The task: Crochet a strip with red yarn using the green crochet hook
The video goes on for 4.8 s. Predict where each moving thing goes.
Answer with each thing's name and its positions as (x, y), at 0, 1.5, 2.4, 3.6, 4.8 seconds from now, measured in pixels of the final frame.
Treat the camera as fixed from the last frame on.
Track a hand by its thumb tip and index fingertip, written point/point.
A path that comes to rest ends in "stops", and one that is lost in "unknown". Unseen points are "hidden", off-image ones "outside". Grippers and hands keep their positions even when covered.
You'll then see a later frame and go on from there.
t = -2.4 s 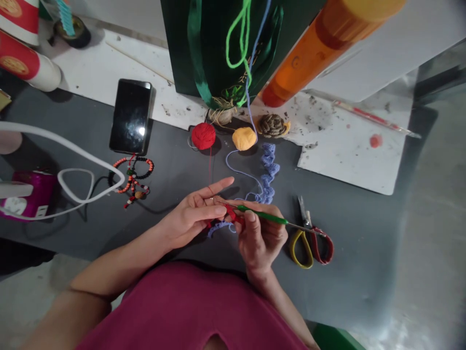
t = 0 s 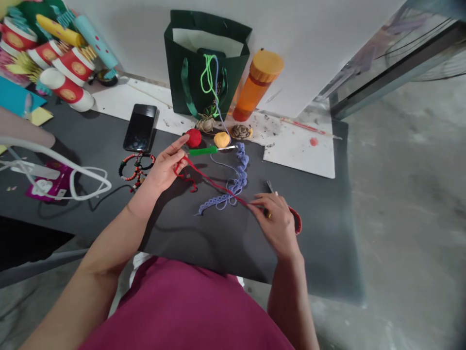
green crochet hook: (203, 151) (201, 152) (193, 155) (176, 131) (176, 125)
red crocheted strip: (216, 185) (198, 168) (198, 170) (199, 159) (192, 159)
blue curly crocheted strip: (238, 179) (238, 179) (238, 179) (238, 179) (259, 164)
left hand: (186, 150)/(186, 135) (189, 149)/(193, 132) (182, 148)/(186, 138) (169, 135)/(170, 118) (166, 133)/(168, 122)
right hand: (252, 202)/(250, 205) (202, 177)/(209, 186) (209, 180)/(217, 186) (225, 166)/(225, 179) (223, 169)/(218, 168)

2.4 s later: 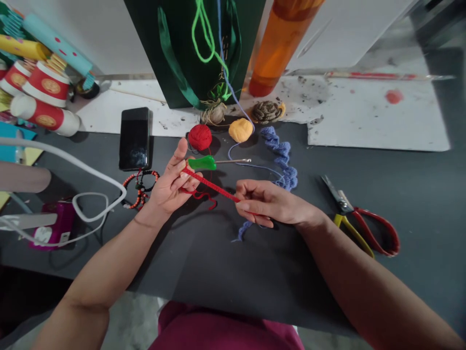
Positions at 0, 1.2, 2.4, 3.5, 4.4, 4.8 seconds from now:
green crochet hook: (202, 163) (174, 137) (172, 129) (178, 128) (174, 126) (173, 127)
red crocheted strip: (214, 187) (212, 170) (203, 169) (211, 164) (211, 153) (215, 153)
blue curly crocheted strip: (285, 167) (285, 167) (307, 159) stops
left hand: (187, 157)/(188, 143) (167, 144)/(160, 121) (163, 142)/(158, 128) (162, 145)/(161, 127) (164, 141)/(156, 128) (164, 141)/(156, 127)
right hand: (235, 204)/(247, 206) (257, 178)/(258, 193) (248, 173)/(242, 172) (256, 174)/(249, 164) (271, 157)/(262, 158) (277, 157)/(270, 163)

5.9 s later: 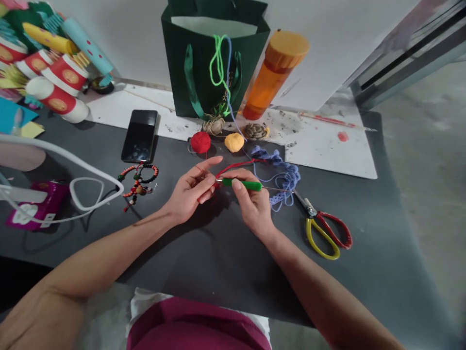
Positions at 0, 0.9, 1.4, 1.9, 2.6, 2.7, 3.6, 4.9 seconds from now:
green crochet hook: (242, 184) (247, 183) (253, 175) (258, 175) (243, 202) (249, 195) (246, 194) (260, 179)
red crocheted strip: (226, 169) (230, 187) (229, 190) (229, 190) (230, 182) (229, 193) (228, 198) (220, 197)
left hand: (219, 176)/(222, 161) (227, 194)/(225, 168) (225, 191)/(225, 168) (224, 191)/(224, 170) (223, 191)/(224, 170) (223, 191)/(225, 173) (224, 192)/(222, 167) (225, 196)/(228, 176)
right hand: (232, 179)/(219, 178) (232, 182)/(231, 183) (243, 176)/(240, 181) (247, 176)/(245, 180) (227, 198)/(220, 195) (232, 192)/(228, 190) (230, 193)/(227, 190) (250, 181)/(244, 181)

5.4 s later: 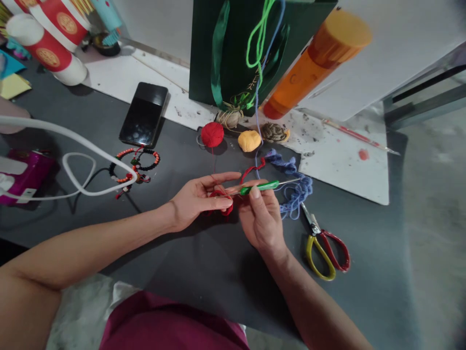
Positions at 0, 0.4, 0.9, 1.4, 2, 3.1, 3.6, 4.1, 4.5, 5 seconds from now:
green crochet hook: (260, 188) (255, 189) (266, 185) (274, 181) (278, 189) (281, 190) (264, 195) (260, 202) (277, 192) (277, 190)
red crocheted strip: (227, 202) (226, 205) (233, 195) (234, 195) (234, 198) (233, 197) (234, 201) (232, 201) (232, 205) (231, 208)
left hand: (236, 205)/(241, 177) (233, 202)/(233, 176) (230, 196)/(236, 174) (230, 195)/(236, 174) (228, 195)/(235, 175) (228, 194)/(234, 169) (233, 197)/(238, 174) (233, 198)/(235, 172) (230, 200)/(237, 174) (228, 205)/(241, 181)
right hand: (254, 187)/(246, 186) (247, 186)/(241, 187) (258, 181)/(250, 184) (268, 178)/(257, 183) (261, 188)/(258, 188) (268, 185)/(262, 186) (248, 191)/(244, 190) (242, 198)/(242, 194) (264, 190)/(257, 190) (264, 188)/(257, 189)

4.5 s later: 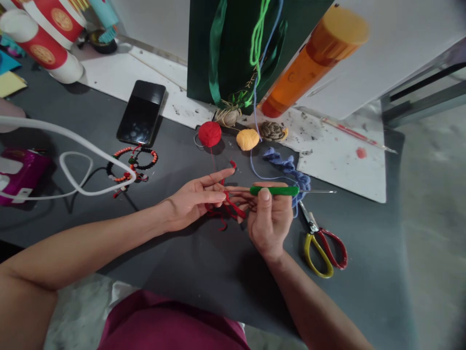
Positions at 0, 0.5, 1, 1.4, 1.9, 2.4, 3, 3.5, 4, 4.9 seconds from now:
green crochet hook: (275, 191) (275, 188) (260, 191) (269, 184) (274, 183) (264, 201) (275, 195) (268, 184) (250, 214) (255, 201)
right hand: (262, 188)/(255, 188) (262, 186)/(255, 187) (252, 189)/(244, 190) (263, 182)/(253, 185) (265, 181)/(257, 184) (245, 198)/(238, 196) (255, 192)/(253, 190) (260, 183)/(252, 187) (229, 205)/(227, 200) (237, 197)/(236, 194)

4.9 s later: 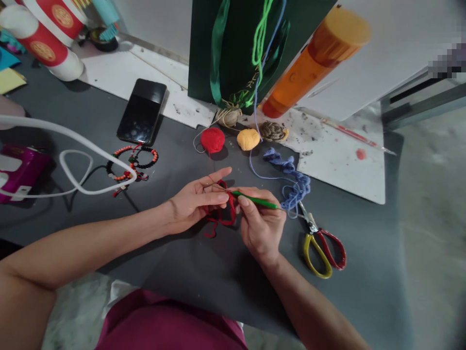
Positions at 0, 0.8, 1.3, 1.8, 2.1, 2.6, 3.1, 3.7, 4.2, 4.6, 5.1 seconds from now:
green crochet hook: (256, 200) (260, 186) (268, 183) (277, 185) (281, 202) (283, 193) (278, 183) stops
red crocheted strip: (229, 207) (229, 208) (233, 200) stops
right hand: (237, 196)/(237, 194) (253, 187)/(244, 188) (262, 180)/(252, 185) (267, 183)/(260, 187) (261, 197)/(256, 197) (267, 189)/(261, 191) (271, 179)/(261, 186) (267, 181)/(259, 185) stops

